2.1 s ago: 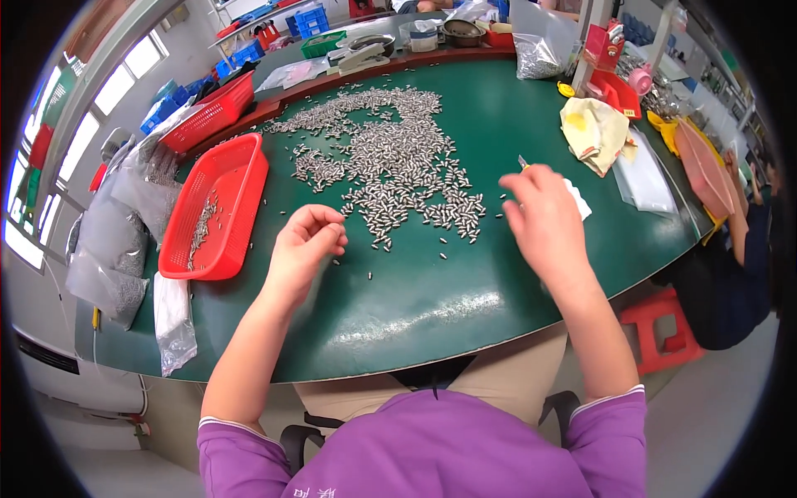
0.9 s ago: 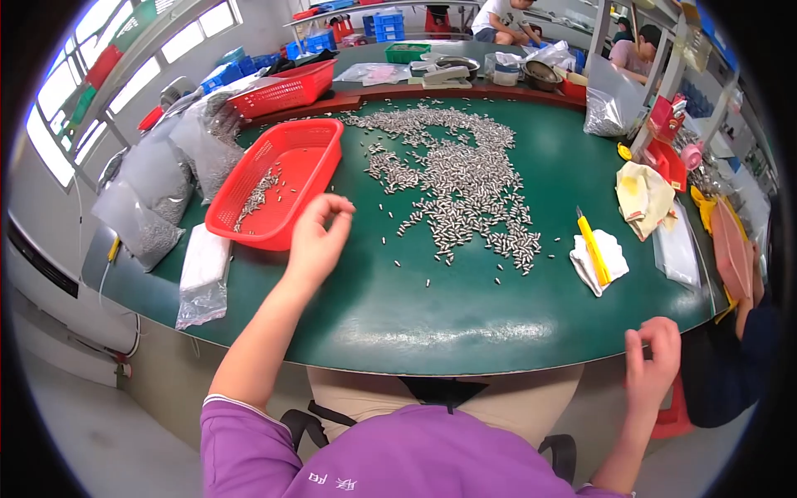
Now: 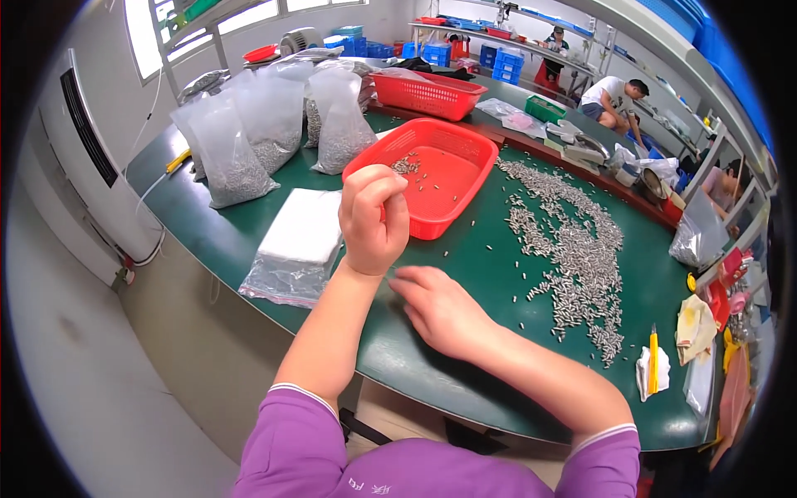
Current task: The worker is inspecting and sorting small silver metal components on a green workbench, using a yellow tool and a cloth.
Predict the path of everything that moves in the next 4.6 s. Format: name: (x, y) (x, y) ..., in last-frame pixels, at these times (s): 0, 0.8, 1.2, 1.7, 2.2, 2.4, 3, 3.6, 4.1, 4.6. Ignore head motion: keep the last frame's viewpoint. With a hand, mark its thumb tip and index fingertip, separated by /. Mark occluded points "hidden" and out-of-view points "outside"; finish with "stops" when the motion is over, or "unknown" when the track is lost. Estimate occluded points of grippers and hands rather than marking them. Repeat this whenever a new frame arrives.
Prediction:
left hand: (399, 185)/(401, 180) (407, 179)/(408, 173) (425, 198)/(428, 194) (446, 223)/(451, 219) (439, 220)/(448, 216) (513, 272)/(521, 272) (533, 304)/(538, 302) (531, 323)/(541, 322) (533, 326)/(543, 325) (541, 328)/(549, 330)
right hand: (410, 307)/(398, 284) (478, 275)/(479, 266) (450, 245)/(455, 232) (595, 272)/(597, 265) (642, 388)/(647, 376) (621, 378)/(632, 358) (587, 326)/(591, 305) (596, 352)/(600, 341) (604, 356)/(609, 352) (647, 467)/(648, 458)

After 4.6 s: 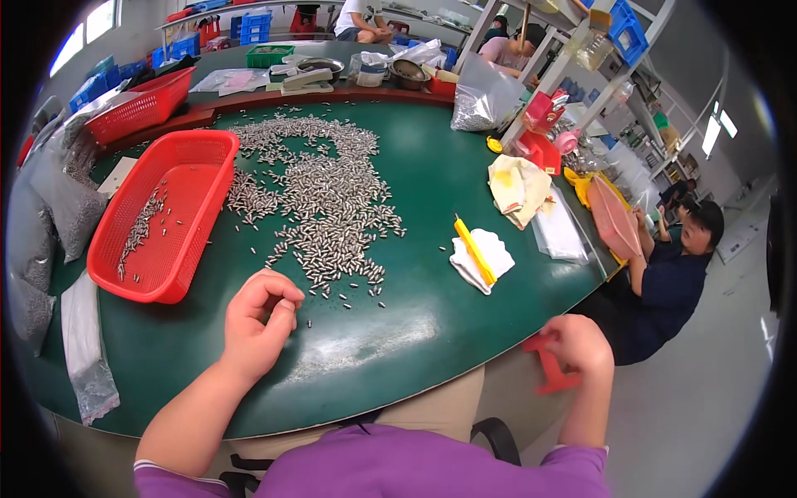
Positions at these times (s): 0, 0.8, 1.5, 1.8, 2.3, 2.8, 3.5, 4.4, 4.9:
yellow utility knife: (473, 250) (465, 198) (434, 199) (434, 199) (434, 199) (434, 199) (483, 178) (478, 188) (478, 188)
small white cloth: (482, 259) (467, 223) (471, 209) (471, 209) (471, 209) (471, 209) (471, 209) (440, 207) (440, 253)
right hand: (552, 342)/(546, 333) (462, 210)/(468, 195) (428, 246)/(426, 241) (429, 210)/(427, 197) (449, 233)/(444, 217) (413, 242)/(411, 232) (485, 182)/(488, 172) (436, 225)/(425, 220) (423, 256)/(411, 250)

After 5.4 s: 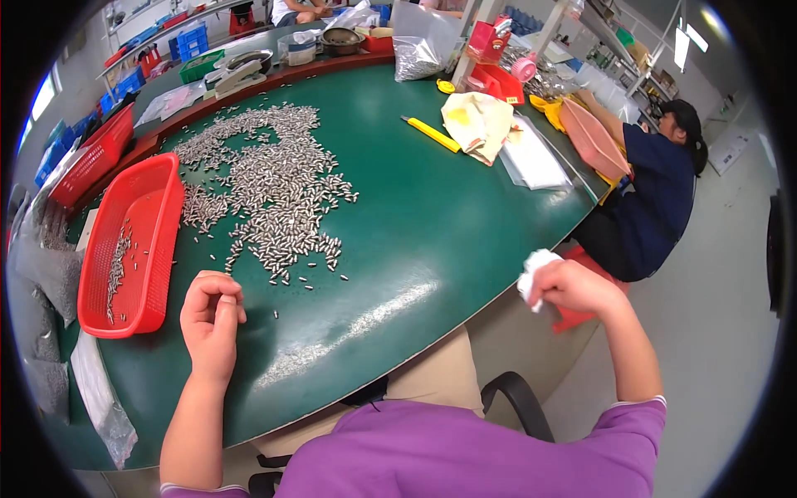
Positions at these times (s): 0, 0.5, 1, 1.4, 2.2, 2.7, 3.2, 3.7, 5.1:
small white cloth: (538, 274) (463, 290) (570, 223) (507, 219) (574, 269) (454, 173) (600, 322) (467, 205) (448, 209)
left hand: (234, 291)/(237, 289) (222, 282)/(226, 281) (222, 292)/(225, 291) (214, 290)/(218, 289) (211, 289)/(215, 288) (209, 290)/(213, 289) (217, 286)/(219, 285) (179, 269)/(183, 265) (351, 360)/(371, 358)
right hand: (547, 300)/(536, 302) (416, 320)/(407, 302) (561, 232)/(556, 228) (463, 218)/(461, 215) (581, 274)/(577, 264) (415, 180)/(412, 172) (603, 299)/(603, 297) (444, 241)/(435, 215) (449, 257)/(483, 250)

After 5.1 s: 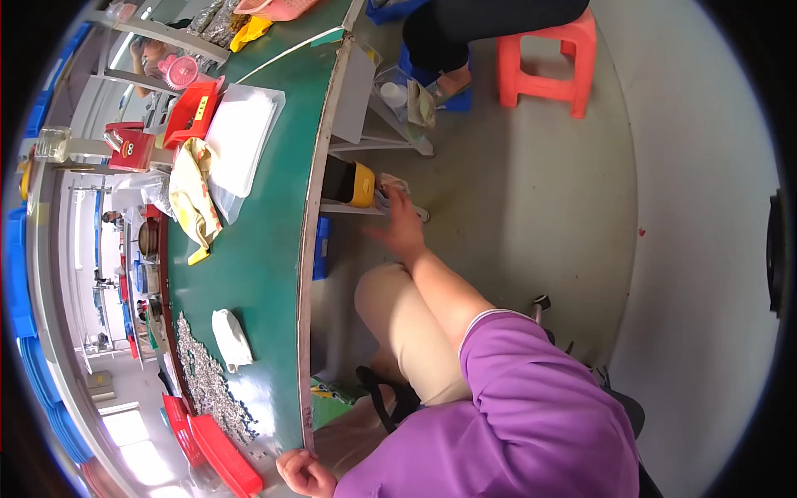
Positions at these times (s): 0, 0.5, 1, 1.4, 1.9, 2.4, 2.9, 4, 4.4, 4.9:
left hand: (301, 459)/(304, 455) (304, 454)/(308, 452) (307, 459)/(306, 457) (311, 464)/(307, 457) (312, 464)/(309, 458) (320, 461)/(315, 457) (333, 450)/(324, 454) (243, 457)/(240, 454) (250, 455)/(251, 449) (250, 457)/(254, 450)
right hand: (372, 232)/(390, 186) (437, 258)/(436, 255) (442, 261)/(440, 261) (446, 262)/(445, 262) (447, 260)/(446, 261) (456, 262)/(455, 261) (443, 251)/(447, 248) (266, 445)/(259, 440) (245, 445)/(243, 443) (247, 452)/(245, 452)

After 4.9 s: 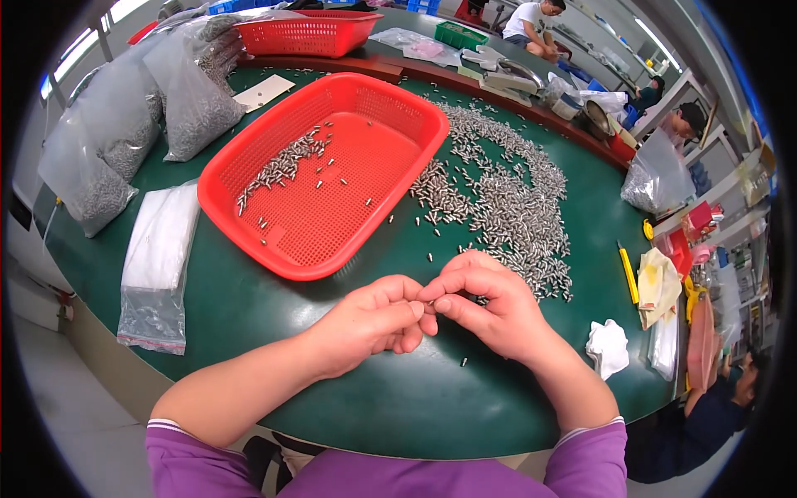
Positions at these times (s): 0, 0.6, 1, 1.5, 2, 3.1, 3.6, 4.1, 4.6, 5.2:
handful of small silver metal components: (430, 303) (419, 302) (425, 304) (433, 307) (421, 303) (428, 308) (423, 306) (424, 307) (425, 308) (409, 310)
left hand: (422, 305)/(429, 308) (415, 301)/(428, 312) (391, 296)/(414, 281) (430, 314)/(431, 310) (418, 299)/(435, 309) (428, 312)/(430, 314) (420, 304)/(432, 314) (408, 298)/(428, 302) (424, 306)/(424, 307) (408, 294)/(428, 311)
right hand: (437, 304)/(430, 293) (465, 274)/(462, 249) (449, 297)/(447, 285) (437, 306)/(430, 295) (465, 275)/(461, 262) (437, 307)/(430, 296) (437, 311)/(428, 296) (449, 290)/(450, 284) (437, 310)/(433, 273) (475, 269)/(474, 258)

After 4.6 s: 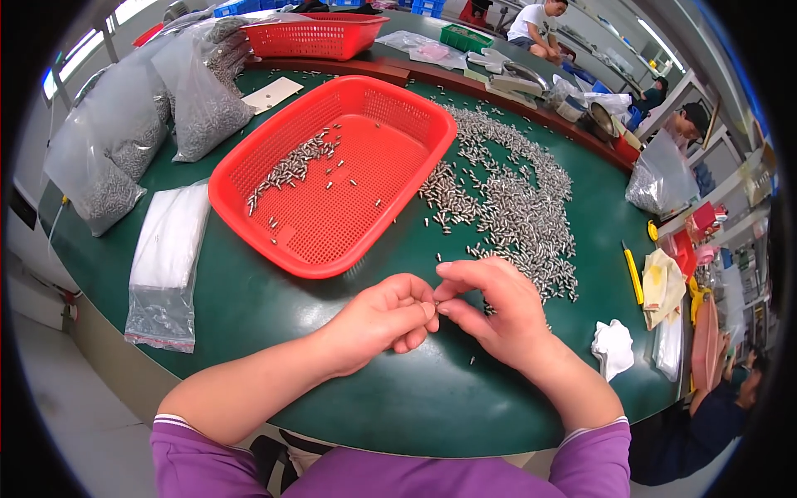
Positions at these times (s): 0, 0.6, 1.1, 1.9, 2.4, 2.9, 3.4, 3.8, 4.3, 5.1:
handful of small silver metal components: (435, 306) (418, 308) (416, 309) (412, 310) (419, 318) (431, 306) (408, 308) (415, 314) (434, 306) (415, 318)
left hand: (433, 305)/(433, 306) (417, 292)/(436, 309) (421, 300)/(435, 304) (413, 295)/(432, 306) (421, 303)/(436, 307) (430, 301)/(436, 312) (406, 284)/(433, 299) (417, 293)/(435, 300) (430, 304)/(433, 305) (417, 298)/(433, 312)
right hand: (446, 308)/(442, 271) (483, 268)/(482, 257) (458, 293)/(459, 282) (482, 270)/(481, 264) (454, 298)/(458, 286) (458, 294)/(453, 280) (476, 278)/(478, 271) (454, 300)/(457, 291) (444, 305)/(437, 282) (459, 282)/(458, 269)

